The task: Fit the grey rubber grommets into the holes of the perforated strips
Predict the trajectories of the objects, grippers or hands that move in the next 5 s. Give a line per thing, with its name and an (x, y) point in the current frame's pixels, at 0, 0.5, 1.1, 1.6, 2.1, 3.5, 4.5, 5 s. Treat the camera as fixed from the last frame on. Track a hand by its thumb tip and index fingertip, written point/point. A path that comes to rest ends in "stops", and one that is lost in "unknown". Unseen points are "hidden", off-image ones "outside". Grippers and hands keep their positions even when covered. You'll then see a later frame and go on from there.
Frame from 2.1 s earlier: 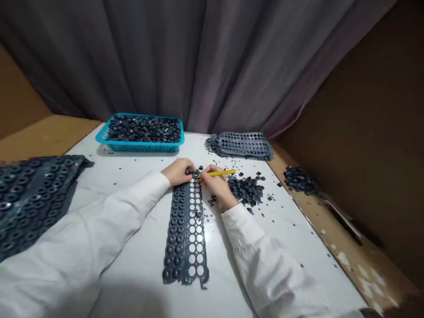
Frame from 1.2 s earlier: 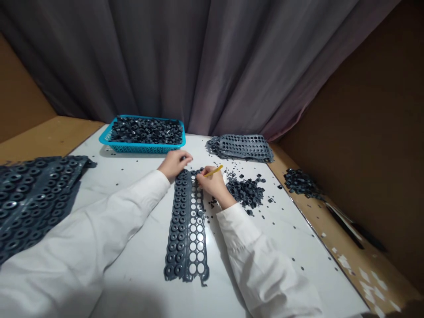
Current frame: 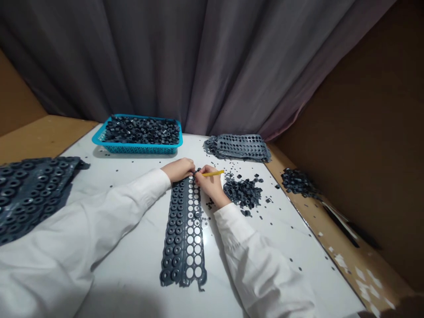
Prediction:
yellow craft knife: (211, 174) (210, 174) (215, 172) (224, 168) (224, 167) (209, 176) (213, 177) (214, 175)
left hand: (193, 173)/(193, 175) (193, 166)/(193, 167) (190, 157)/(192, 158) (161, 128)/(167, 127) (162, 128)/(163, 123) (198, 164)/(196, 167) (198, 168)/(196, 167) (197, 169)/(196, 166)
right hand: (198, 174)/(199, 176) (199, 174)/(199, 176) (201, 170)/(202, 172) (211, 165)/(211, 167) (212, 163)/(212, 166) (199, 171)/(209, 169) (201, 168)/(214, 168) (203, 169)/(214, 168)

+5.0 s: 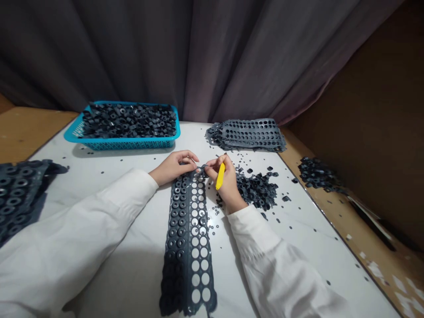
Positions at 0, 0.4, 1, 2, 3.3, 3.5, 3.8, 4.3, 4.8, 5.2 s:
yellow craft knife: (221, 174) (221, 173) (223, 173) (219, 173) (210, 167) stops
left hand: (199, 167)/(197, 163) (198, 166)/(197, 162) (198, 160)/(197, 161) (183, 167)/(187, 162) (179, 168)/(186, 169) (180, 167)/(185, 170) (183, 167)/(182, 172) (186, 162)/(184, 162) (187, 160)/(185, 160) (195, 153)/(194, 152)
right hand: (206, 167)/(220, 164) (207, 166)/(222, 165) (209, 164)/(222, 165) (203, 167)/(196, 163) (197, 168)/(199, 170) stops

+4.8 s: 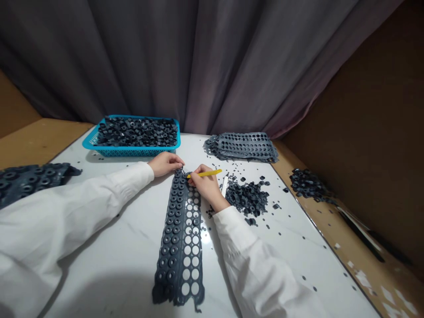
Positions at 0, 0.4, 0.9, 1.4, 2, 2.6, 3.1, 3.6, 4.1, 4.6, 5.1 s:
yellow craft knife: (204, 174) (205, 174) (208, 172) (232, 184) (222, 316) outside (265, 196) (245, 253) (220, 288) (216, 291) (214, 291)
narrow perforated grey rubber strip: (182, 234) (181, 233) (181, 233) (174, 248) (174, 248) (174, 248) (180, 231) (182, 231) (182, 232) stops
small grey rubber disc: hidden hidden (189, 163) (182, 182) (154, 263) (155, 281) hidden hidden hidden hidden hidden
left hand: (185, 168)/(184, 167) (192, 161)/(192, 161) (189, 161)/(194, 163) (181, 178)/(189, 182) (152, 262)/(162, 259) (153, 271)/(166, 270) (168, 284)/(175, 270) (168, 289)/(176, 282) (169, 286)/(174, 282) (170, 285)/(171, 283) (178, 279)/(173, 282)
right hand: (193, 174)/(195, 176) (193, 174)/(195, 176) (195, 170)/(197, 172) (201, 164)/(209, 167) (162, 279)/(204, 282) (158, 297)/(202, 294) (262, 192)/(262, 188) (228, 242)/(211, 230) (192, 274)/(198, 293) (188, 280)/(195, 301) (189, 279)/(195, 300)

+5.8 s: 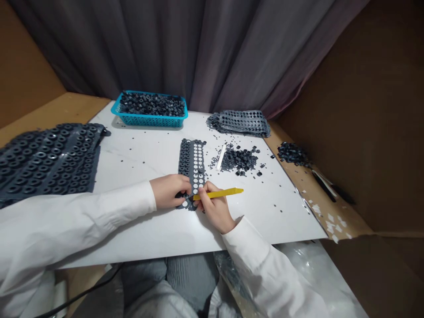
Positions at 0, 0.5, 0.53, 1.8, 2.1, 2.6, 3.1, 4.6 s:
yellow craft knife: (218, 193) (215, 195) (214, 195) (217, 193) (214, 176) (209, 180) (211, 181) (215, 164)
handful of grey rubber grommets: hidden hidden hidden hidden (175, 178) hidden hidden (172, 156)
left hand: (182, 197)/(187, 198) (190, 190)/(188, 194) (189, 184)/(188, 187) (184, 163)/(183, 164) (177, 176)/(183, 170) (186, 189)/(188, 186) (188, 167)/(186, 168) (175, 153)/(176, 153)
right hand: (200, 187)/(203, 198) (198, 189)/(202, 199) (198, 189)/(202, 199) (200, 186)/(203, 196) (199, 172)/(203, 184) (195, 176)/(198, 186) (197, 177)/(201, 186) (200, 158)/(202, 168)

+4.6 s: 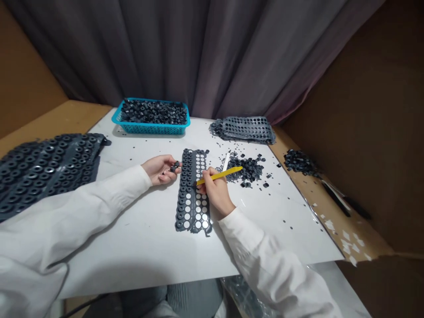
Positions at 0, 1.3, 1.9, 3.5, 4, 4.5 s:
yellow craft knife: (219, 176) (214, 183) (211, 184) (226, 182) stops
handful of grey rubber grommets: (174, 168) (183, 182) (175, 162) hidden hidden hidden
left hand: (177, 164)/(178, 164) (187, 191)/(189, 187) (189, 166)/(186, 169) (149, 96)/(149, 95) (146, 98)/(140, 99) (143, 79)/(143, 81)
right hand: (203, 170)/(206, 180) (199, 177)/(203, 188) (198, 178)/(202, 188) (210, 171)/(210, 184) stops

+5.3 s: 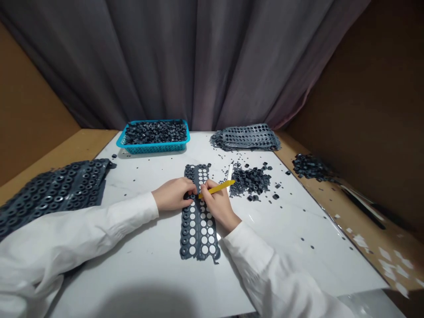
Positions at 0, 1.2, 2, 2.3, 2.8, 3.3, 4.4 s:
yellow craft knife: (217, 188) (225, 188) (222, 189) (222, 188) (223, 180) (216, 183) (215, 174)
right hand: (203, 185)/(207, 195) (207, 182)/(209, 196) (206, 183)/(209, 196) (206, 183)/(209, 196) (209, 176)/(212, 186) (204, 181)/(207, 188) (204, 174)/(206, 180)

